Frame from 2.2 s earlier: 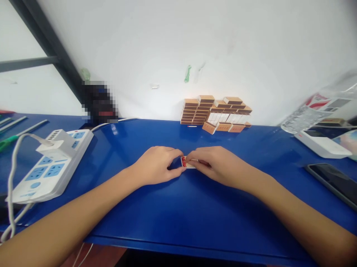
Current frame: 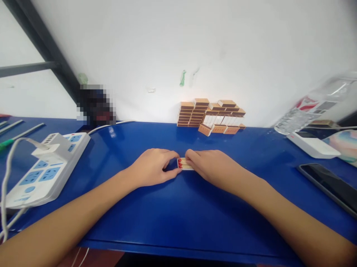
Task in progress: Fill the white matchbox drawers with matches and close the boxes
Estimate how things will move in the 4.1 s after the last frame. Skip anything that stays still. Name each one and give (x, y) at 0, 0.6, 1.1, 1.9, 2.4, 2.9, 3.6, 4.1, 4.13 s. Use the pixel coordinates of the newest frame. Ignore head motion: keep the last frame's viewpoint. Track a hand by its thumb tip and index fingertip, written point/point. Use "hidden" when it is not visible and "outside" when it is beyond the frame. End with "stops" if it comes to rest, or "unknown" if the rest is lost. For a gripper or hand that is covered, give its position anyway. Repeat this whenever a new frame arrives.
white matchbox drawer with matches: (185, 164) (187, 163) (187, 162) (187, 162) (187, 162) (196, 155) (198, 153) (198, 145) (199, 144)
orange matchbox sleeve: (242, 127) (242, 127) (228, 129) (199, 134) (179, 145) (179, 148) (181, 152) (181, 145) (181, 144)
left hand: (179, 169)/(179, 162) (180, 169)/(178, 162) (180, 168)/(180, 160) (181, 159)/(180, 130) (174, 154)/(175, 146) (170, 153)/(176, 143) (173, 155)/(179, 143) (175, 150)/(178, 143) (175, 150)/(178, 142)
right hand: (193, 162)/(195, 165) (190, 161)/(189, 165) (240, 119)/(238, 120) (208, 135)/(209, 140) (190, 171)/(188, 154) (203, 159)/(194, 151) (202, 156)/(195, 147) (201, 149)/(197, 141) (200, 149)/(197, 141)

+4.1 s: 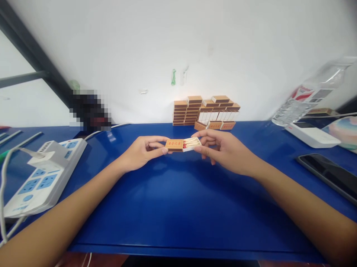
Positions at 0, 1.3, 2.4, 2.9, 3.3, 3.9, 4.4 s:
white matchbox drawer with matches: (191, 144) (195, 148) (191, 155) (192, 155) (190, 155) hidden hidden
orange matchbox sleeve: (175, 145) (178, 146) (174, 158) (174, 157) (176, 159) (173, 159) (166, 153)
left hand: (169, 151)/(172, 143) (174, 155)/(173, 141) (185, 168)/(182, 152) (185, 167)/(181, 152) (187, 168)/(185, 153) (182, 163)/(184, 154) (176, 162)/(172, 151)
right hand: (193, 149)/(191, 141) (190, 140)/(189, 145) (183, 150)/(184, 153) (184, 149)/(183, 153) (184, 149)/(179, 146) (175, 162)/(178, 139) (189, 153)/(183, 150)

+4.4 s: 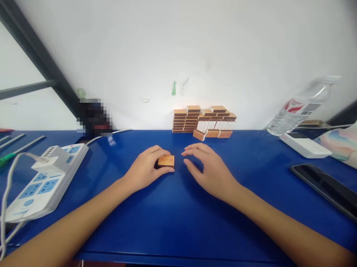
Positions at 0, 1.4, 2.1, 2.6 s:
orange matchbox sleeve: (166, 161) (181, 135) (179, 109) (183, 106)
left hand: (175, 169)/(172, 158) (182, 143)/(184, 136) (176, 115)/(174, 110) (180, 128)/(180, 122)
right hand: (188, 161)/(182, 159) (192, 156)/(189, 161) (195, 154)/(192, 157) (197, 145)/(199, 139)

